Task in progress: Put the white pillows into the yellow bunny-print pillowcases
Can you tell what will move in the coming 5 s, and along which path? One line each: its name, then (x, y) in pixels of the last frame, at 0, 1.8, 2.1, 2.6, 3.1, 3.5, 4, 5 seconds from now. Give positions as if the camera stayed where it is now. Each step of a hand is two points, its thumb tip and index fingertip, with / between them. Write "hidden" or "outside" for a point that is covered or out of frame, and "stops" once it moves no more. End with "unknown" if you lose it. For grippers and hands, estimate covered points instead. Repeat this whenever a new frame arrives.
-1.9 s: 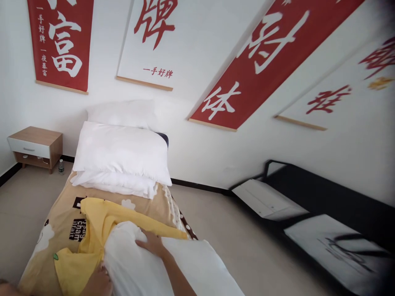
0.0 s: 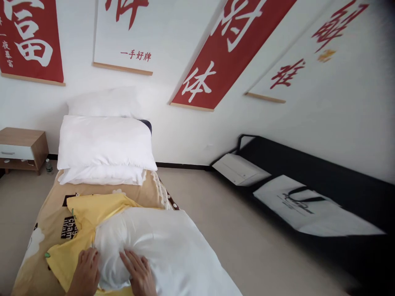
white pillow: (162, 251) (158, 254) (153, 251) (162, 266) (164, 266) (163, 261) (170, 282) (152, 260)
yellow bunny-print pillowcase: (83, 234) hidden (79, 239) (82, 233) (78, 237) (82, 232) (83, 239) (73, 244)
right hand: (137, 276)/(119, 253) (117, 255)/(116, 250) (142, 215)/(143, 210) (140, 245)/(142, 243) (126, 241)/(122, 244) (154, 251)/(155, 228) (143, 272)/(142, 277) (124, 288)/(112, 266)

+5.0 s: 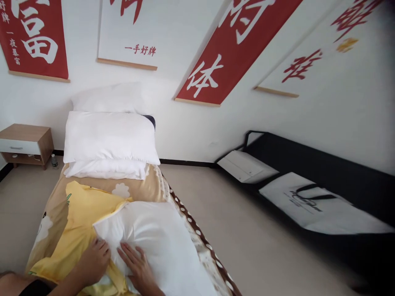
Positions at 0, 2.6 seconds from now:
white pillow: (154, 247) (142, 230)
yellow bunny-print pillowcase: (80, 230) (79, 239)
left hand: (109, 259)/(110, 253) (111, 212)/(110, 202)
right hand: (128, 272)/(116, 251) outside/(128, 288)

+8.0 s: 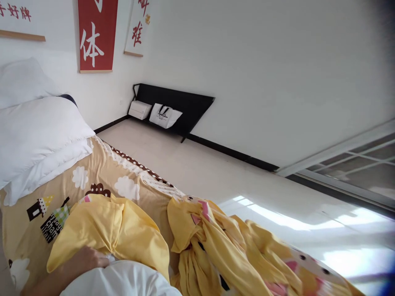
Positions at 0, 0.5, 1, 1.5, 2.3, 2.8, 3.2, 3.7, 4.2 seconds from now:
white pillow: (123, 282) (121, 286) (118, 291) (115, 289) (112, 286) (116, 283) (103, 288) (104, 287) (104, 277)
yellow bunny-print pillowcase: (111, 230) (112, 231) (114, 231) (113, 228) (109, 222) (105, 223) (108, 226) (112, 223) (110, 216)

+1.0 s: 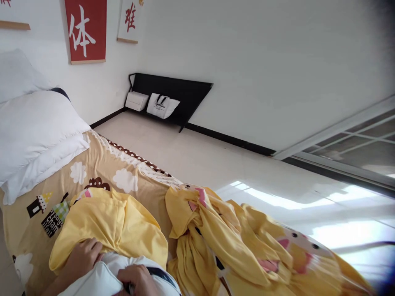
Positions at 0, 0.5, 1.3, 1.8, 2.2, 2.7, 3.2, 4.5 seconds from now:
white pillow: (117, 278) (114, 276) (111, 274) (115, 271) (102, 276) (104, 275) (103, 265) (100, 260)
yellow bunny-print pillowcase: (112, 222) (112, 219) (107, 214) (103, 215) (106, 218) (110, 215) (107, 208) (106, 201)
left hand: (102, 253)/(105, 255) (88, 237)/(94, 234) (90, 248)/(96, 239) (73, 239)/(78, 242) (88, 244)/(96, 243) (107, 229)/(110, 225) (113, 240)/(111, 227) (97, 217)/(99, 214)
right hand: outside/(128, 295) (116, 292)/(134, 293) (101, 246)/(104, 250) (152, 292)/(156, 256) unknown

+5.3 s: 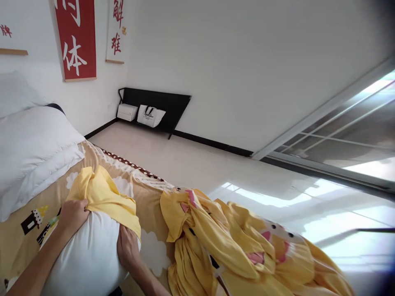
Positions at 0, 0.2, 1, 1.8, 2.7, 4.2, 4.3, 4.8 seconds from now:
white pillow: (91, 253) (97, 252) (95, 263) (103, 261) (110, 259) (110, 263) (109, 260) (109, 266)
yellow bunny-print pillowcase: (102, 195) (105, 197) (106, 202) hidden (113, 205) (114, 206) (111, 203) (115, 209)
left hand: (85, 209)/(84, 213) (91, 205)/(92, 208) (77, 239)/(75, 234) unknown
right hand: (121, 233)/(114, 223) (102, 288)/(93, 271) (77, 295)/(79, 252) (102, 270)/(92, 250) (100, 255)/(95, 242) (94, 257)/(88, 236) (91, 247)/(87, 233) (108, 269)/(101, 246)

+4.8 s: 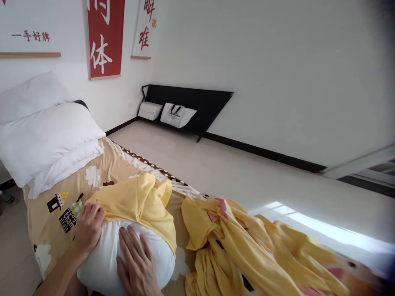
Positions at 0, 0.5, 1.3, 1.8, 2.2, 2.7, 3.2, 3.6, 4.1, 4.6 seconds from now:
white pillow: (127, 251) (124, 230) (137, 220) (142, 202) (143, 199) (143, 187) (137, 192) (124, 190) (131, 189) (117, 205)
yellow bunny-print pillowcase: (135, 201) (128, 184) (136, 173) (132, 166) (134, 163) (126, 161) (122, 162) (109, 159) (95, 152) (100, 151)
left hand: (95, 212)/(103, 213) (91, 205)/(93, 202) (112, 204)/(106, 200) (115, 201)/(113, 196) (107, 192)/(106, 188) (107, 195)/(109, 189) (106, 202)/(111, 208) (95, 202)/(96, 202) (88, 170)/(84, 184) (81, 155)/(75, 169)
right hand: (124, 254)/(119, 231) (114, 214)/(112, 203) (136, 207)/(133, 195) (122, 221)/(123, 200) (122, 206)/(121, 189) (118, 197)/(116, 184) (137, 202)/(139, 189) (157, 186)/(157, 182) (167, 166)/(160, 156) (158, 177)/(150, 166)

